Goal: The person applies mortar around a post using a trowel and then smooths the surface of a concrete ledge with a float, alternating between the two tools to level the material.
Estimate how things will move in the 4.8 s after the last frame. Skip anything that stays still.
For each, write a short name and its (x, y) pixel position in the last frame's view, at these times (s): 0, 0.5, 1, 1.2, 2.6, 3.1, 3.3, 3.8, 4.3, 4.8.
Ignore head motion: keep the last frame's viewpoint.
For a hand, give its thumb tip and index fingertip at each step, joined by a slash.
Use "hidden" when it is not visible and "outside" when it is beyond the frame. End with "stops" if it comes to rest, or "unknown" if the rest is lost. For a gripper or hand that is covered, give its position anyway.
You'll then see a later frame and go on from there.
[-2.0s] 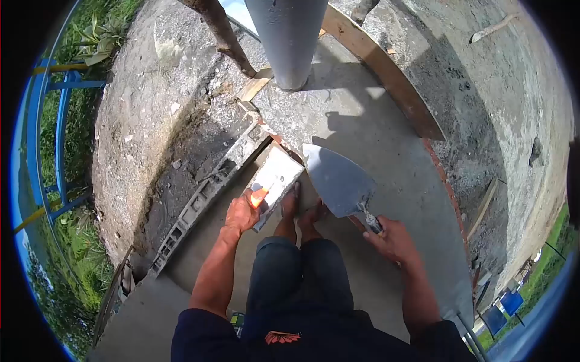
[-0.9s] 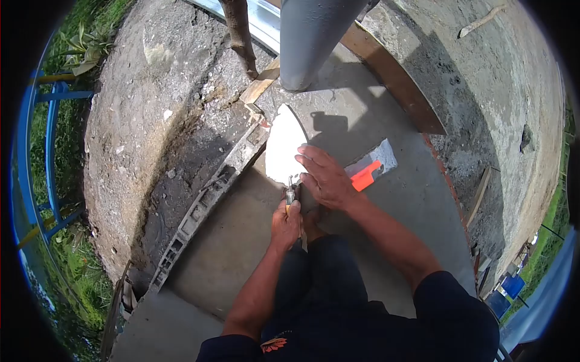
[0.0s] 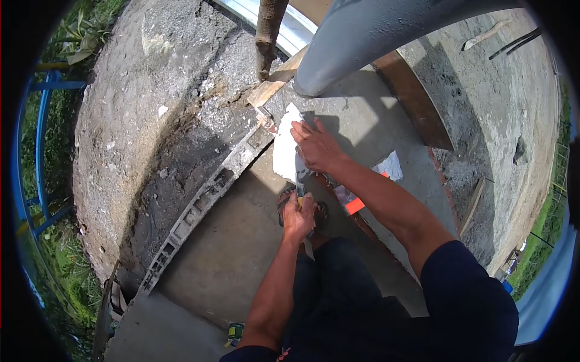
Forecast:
pointed trowel with yellow handle: (289, 152) (303, 166) (308, 124) (307, 129) (301, 161) (290, 151) (287, 154) (291, 142) (303, 148) (306, 159)
left hand: (306, 195)/(304, 200) (306, 206)/(302, 215) (283, 160)/(275, 153) (273, 171)/(271, 162) (327, 213)/(312, 211) (319, 191)/(310, 191) (302, 202)/(292, 199) (324, 183)/(314, 177) (344, 182)/(334, 179) (354, 187)/(343, 185)
right hand: (300, 148)/(295, 129) (314, 164)/(314, 141) (319, 123)/(324, 105) (320, 131)/(324, 112) (304, 148)/(299, 127) (283, 131)/(276, 116) (289, 136)/(283, 120) (288, 122)/(285, 104) (293, 129)/(287, 115) (297, 141)/(286, 129)

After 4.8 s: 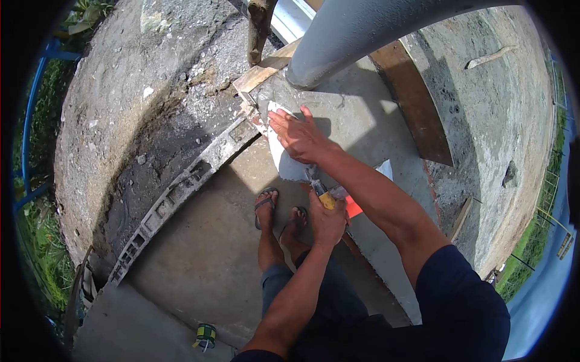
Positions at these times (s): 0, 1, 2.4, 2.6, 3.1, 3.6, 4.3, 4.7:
pointed trowel with yellow handle: (290, 157) (289, 150) (288, 166) (296, 132) (302, 136) (293, 156) (347, 129) (357, 99)
left hand: (342, 195)/(330, 192) (333, 197)/(323, 190) (273, 230)/(273, 216) (259, 184)/(257, 168) (255, 180)/(258, 170) (249, 200)/(249, 190) (345, 191)/(340, 185) (394, 126)/(385, 124)
right hand: (282, 136)/(271, 121) (281, 127)/(271, 111) (304, 157)/(305, 134) (314, 133)/(320, 111) (319, 142)/(324, 124) (312, 164)/(316, 144) (345, 125)/(348, 104) (341, 85)/(328, 71)

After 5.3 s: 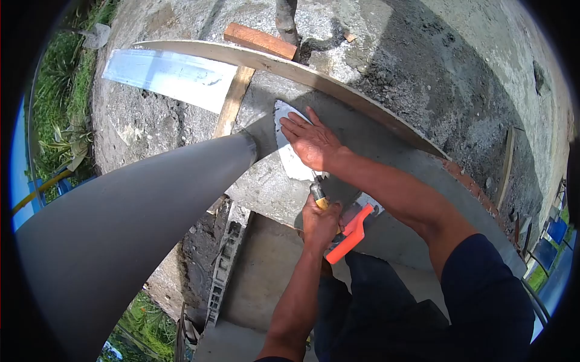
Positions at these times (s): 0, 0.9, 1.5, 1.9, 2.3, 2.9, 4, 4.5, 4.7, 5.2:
pointed trowel with yellow handle: (296, 157) (274, 126) (305, 141) (340, 172) (278, 141) (275, 129) (293, 152) (299, 131) (295, 145) (280, 142)
left hand: (339, 203)/(331, 198) (312, 171)/(306, 168) (334, 192)/(328, 192) (345, 228)/(341, 223) (319, 181)/(311, 182) (302, 179)/(295, 178) (363, 150)/(346, 147) (357, 144)/(349, 146) (348, 175)/(339, 178) (331, 157)/(323, 164)
right hand: (294, 140)/(279, 126) (274, 111)/(263, 96) (310, 128)/(297, 111) (353, 163)/(347, 142) (275, 125)/(263, 110) (278, 112)/(268, 99) (273, 141)/(261, 137) (285, 111)/(268, 106) (284, 124)/(271, 110) (268, 120)/(255, 107)

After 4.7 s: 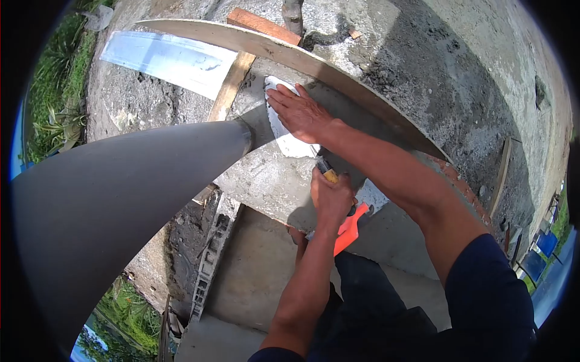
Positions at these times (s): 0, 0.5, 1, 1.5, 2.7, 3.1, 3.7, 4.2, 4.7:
rectangular float with orange handle: (353, 218) (353, 218) (353, 218) (353, 218) (353, 218) (353, 218) (353, 218) (371, 234) (348, 198)
pointed trowel with yellow handle: (293, 135) (277, 131) (295, 145) (282, 144) (302, 111) (279, 151) (330, 162) (340, 169) (260, 263)
left hand: (347, 170)/(337, 173) (331, 150)/(321, 157) (358, 167)/(346, 171) (337, 152)/(337, 150) (380, 140)/(368, 135) (330, 186)/(322, 182) (326, 224)/(322, 212) (302, 215)/(296, 202) (258, 309)/(249, 306)
right hand: (283, 113)/(270, 98) (266, 108)/(254, 94) (282, 128)/(267, 114) (262, 124)/(248, 117) (257, 124)/(248, 117) (274, 128)/(261, 109) (340, 156)/(339, 132) (337, 236)/(347, 234) (363, 174)/(362, 160)

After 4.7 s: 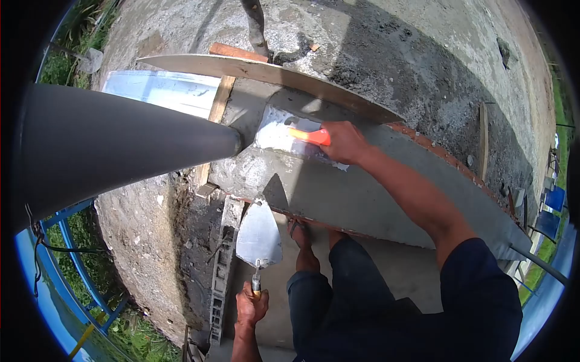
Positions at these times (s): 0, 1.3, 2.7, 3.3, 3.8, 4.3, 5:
rectangular float with orange handle: (303, 138) (341, 127) (269, 110) (411, 200) (358, 170) (267, 134) (268, 109)
pointed trowel with yellow handle: (259, 238) (280, 249) (280, 257) (312, 196) (376, 181) stops
left hand: (265, 290)/(257, 289) (276, 296)/(267, 291) (281, 304)/(271, 299) (295, 246)/(287, 233) (348, 214)/(336, 204) (272, 144)/(260, 146) (274, 98)/(268, 117)
right hand: (328, 144)/(326, 133) (360, 129)/(351, 118) (288, 108)/(283, 105) (427, 209)/(429, 202) (357, 225)/(363, 197) (385, 207)/(380, 189) (396, 195)/(393, 179)

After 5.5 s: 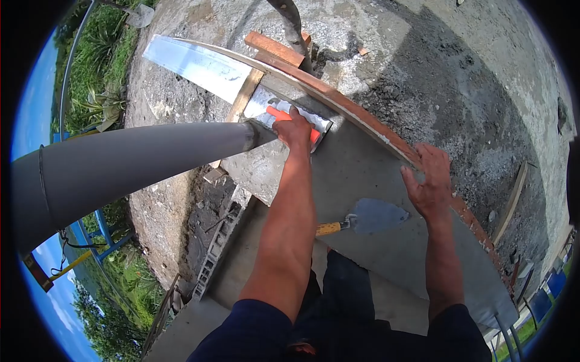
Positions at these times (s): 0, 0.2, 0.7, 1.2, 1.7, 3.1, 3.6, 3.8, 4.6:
rectangular float with orange handle: (286, 118) (286, 118) (287, 124) (287, 126) (285, 121) (322, 179) (278, 154) (317, 177) (244, 192)
left hand: (290, 108)/(287, 121) (290, 109)/(287, 120) (293, 119)/(292, 133) (291, 121)/(297, 131) (298, 125)/(283, 130) (319, 198)/(305, 188) (268, 168)/(262, 160) (303, 190)/(303, 181) (257, 214)/(250, 211)
right hand: (406, 167)/(418, 146) (390, 153)/(401, 132) (391, 149)/(396, 132) unknown

